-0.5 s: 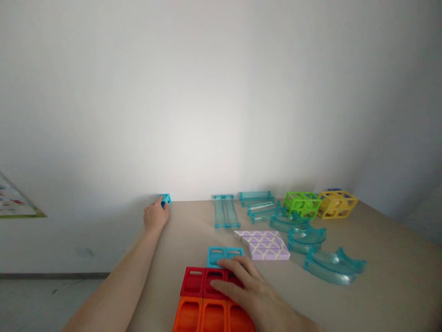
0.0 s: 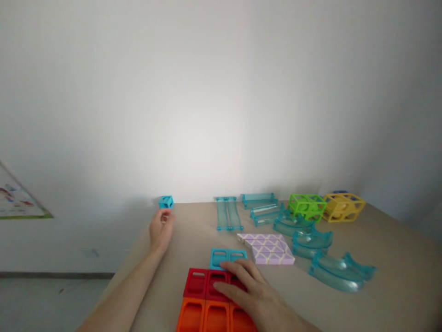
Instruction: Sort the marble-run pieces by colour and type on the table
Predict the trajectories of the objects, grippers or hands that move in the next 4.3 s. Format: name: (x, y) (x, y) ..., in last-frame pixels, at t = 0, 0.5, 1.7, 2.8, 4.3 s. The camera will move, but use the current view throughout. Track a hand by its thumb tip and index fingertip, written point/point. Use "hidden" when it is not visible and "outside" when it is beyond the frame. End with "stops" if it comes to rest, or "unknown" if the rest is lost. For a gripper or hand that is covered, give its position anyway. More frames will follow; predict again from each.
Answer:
small red cube: (196, 282) (196, 279) (172, 219) (163, 208) (163, 209)
small orange cube: (191, 316) (191, 316) (191, 316) (191, 316) (160, 234)
small orange cube: (217, 317) (217, 317) (217, 317) (217, 317) (210, 310)
small red cube: (218, 282) (218, 282) (218, 282) (218, 282) (217, 273)
left hand: (173, 215)/(173, 212) (199, 257)/(195, 268) (170, 225)/(167, 228) (166, 213)/(163, 218) (155, 228)/(153, 239)

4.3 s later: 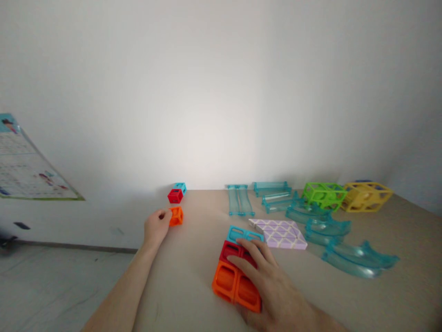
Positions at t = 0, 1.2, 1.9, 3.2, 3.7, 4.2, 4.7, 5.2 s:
small orange cube: (176, 217) (172, 204) stops
small orange cube: (225, 281) (226, 282) (223, 277) (212, 251) (198, 224) (197, 200) (192, 188) (191, 188)
small blue cube: (236, 234) (236, 234) (239, 234) (243, 232) stops
small orange cube: (249, 292) (249, 292) (243, 293) (244, 286) stops
left hand: (170, 212)/(169, 221) (224, 242)/(220, 249) (222, 269)/(219, 254) (202, 248)/(199, 245) (201, 229)/(197, 233) (195, 209)/(198, 200) (195, 193)/(194, 190) (197, 201)/(195, 192)
right hand: (248, 307)/(228, 260) (249, 309)/(227, 259) outside/(231, 260) (249, 305)/(232, 255) (247, 301)/(234, 253) (248, 300)/(235, 256) stops

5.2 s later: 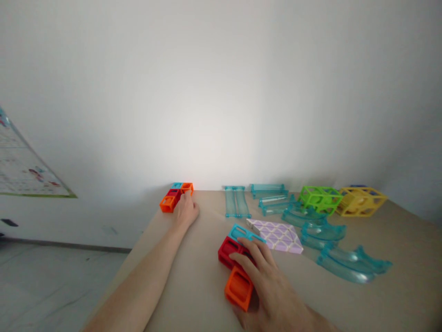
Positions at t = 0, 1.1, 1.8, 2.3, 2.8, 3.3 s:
small blue cube: (238, 232) (227, 247) (194, 210) (191, 202) (185, 197) (184, 197)
small red cube: (228, 251) (220, 275) (224, 269) stops
small red cube: (243, 255) (239, 273) hidden hidden hidden hidden
small orange cube: (239, 288) (244, 310) stops
small blue cube: (256, 239) (242, 245) (247, 246) stops
left hand: (193, 202)/(192, 192) (225, 249)/(220, 251) (187, 213)/(190, 208) (186, 209)/(189, 201) (184, 204)/(185, 195) (182, 207)/(187, 194)
right hand: (243, 302)/(230, 258) outside/(227, 288) outside/(229, 282) stops

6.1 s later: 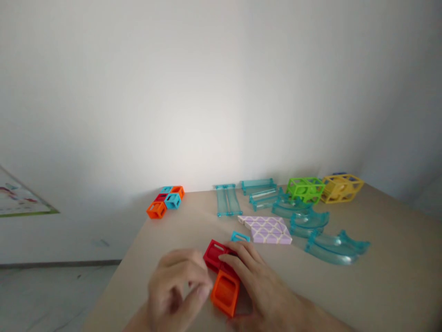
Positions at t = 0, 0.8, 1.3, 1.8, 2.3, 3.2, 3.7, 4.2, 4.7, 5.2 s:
small red cube: (214, 254) (218, 248) (218, 248) (208, 274) (205, 282) (209, 277) (181, 223) (171, 219) (168, 210) (166, 211)
small red cube: (229, 265) (233, 267) (233, 266) (228, 269) (224, 268) (229, 288) (236, 268) (237, 268) (236, 268) (240, 264)
small orange cube: (225, 292) (221, 289) (221, 286) (234, 302) (235, 305) (224, 322) (228, 288) (228, 290) (228, 290) (227, 279)
small blue cube: (240, 238) (242, 244) (242, 243) (225, 242) (218, 247) (235, 258) (246, 246) (247, 246) (246, 247) (252, 246)
left hand: (205, 283)/(209, 289) (227, 322)/(211, 294) (228, 324)/(209, 290) (207, 251)/(220, 251) (207, 252)/(215, 253) (207, 265)/(222, 258) (180, 223)/(179, 218) (162, 220)/(164, 218) (161, 212)/(162, 209) (231, 301)/(225, 273)
right hand: outside/(218, 259) (235, 288)/(219, 258) (237, 285)/(222, 256) (245, 299)/(224, 297) (243, 298)/(228, 299) (231, 315)/(213, 265) (241, 282)/(226, 251) (240, 282)/(227, 251) (242, 283)/(228, 253) (235, 285)/(234, 246)

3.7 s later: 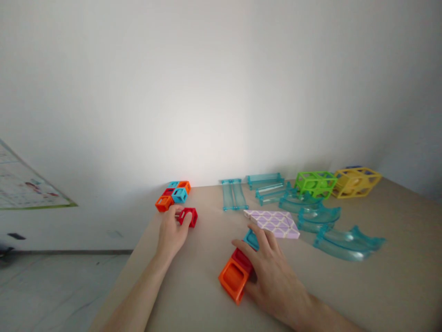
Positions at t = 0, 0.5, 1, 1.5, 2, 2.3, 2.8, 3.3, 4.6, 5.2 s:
small red cube: (189, 217) (179, 212) (175, 204) stops
small red cube: (242, 260) (244, 261) (242, 261) (246, 256) (242, 255) (239, 248) (237, 250) (235, 242) (226, 243) (218, 233)
small orange cube: (234, 279) (235, 280) (234, 281) (233, 270) (224, 256) (218, 242) (210, 263) (233, 276) (243, 271) (247, 262)
small blue cube: (252, 240) (253, 240) (252, 240) (258, 240) (258, 258) (255, 258) (255, 259) (252, 253) (245, 248) (251, 244)
left hand: (188, 216)/(186, 212) (170, 214)/(172, 211) (169, 206)/(170, 203) (237, 291)/(232, 264) (228, 264)/(235, 241) (224, 252)/(227, 233) (221, 251)/(223, 237) (233, 253)/(239, 241) (222, 250)/(224, 248) (221, 242)/(216, 240)
right hand: (247, 274)/(233, 244) (247, 274)/(234, 244) (249, 275)/(234, 245) (242, 277)/(240, 239) (248, 261)/(245, 250) (245, 258)/(245, 247) (244, 257)/(243, 247) (247, 255)/(241, 232) (243, 275)/(240, 237) (246, 267)/(243, 235)

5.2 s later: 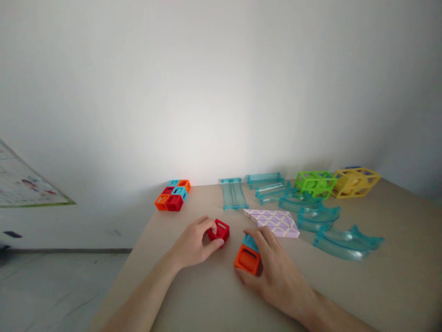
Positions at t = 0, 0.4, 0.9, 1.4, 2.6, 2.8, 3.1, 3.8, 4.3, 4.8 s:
small red cube: (219, 231) (203, 214) (202, 211) (199, 192) (192, 184) stops
small orange cube: (247, 261) (247, 261) (247, 261) (247, 261) (243, 266) (243, 266) (243, 266) (209, 223) (194, 194) (190, 192)
small blue cube: (251, 243) (250, 243) (250, 243) (250, 243) (245, 244) (245, 243) (244, 244) (252, 254) stops
left hand: (221, 241)/(216, 239) (203, 216)/(202, 215) (208, 223)/(207, 210) (206, 208)/(205, 200) (238, 252)/(243, 243) (237, 262)/(244, 250) (239, 285)/(243, 270) (209, 228)/(205, 231) (200, 201)/(197, 194) (194, 198)/(189, 189)
right hand: (246, 265)/(243, 234) (246, 266)/(243, 234) (246, 266)/(243, 234) (244, 266)/(243, 234) (242, 269)/(240, 231) (242, 274)/(238, 234) (245, 279)/(235, 240) (250, 257)/(243, 237) stops

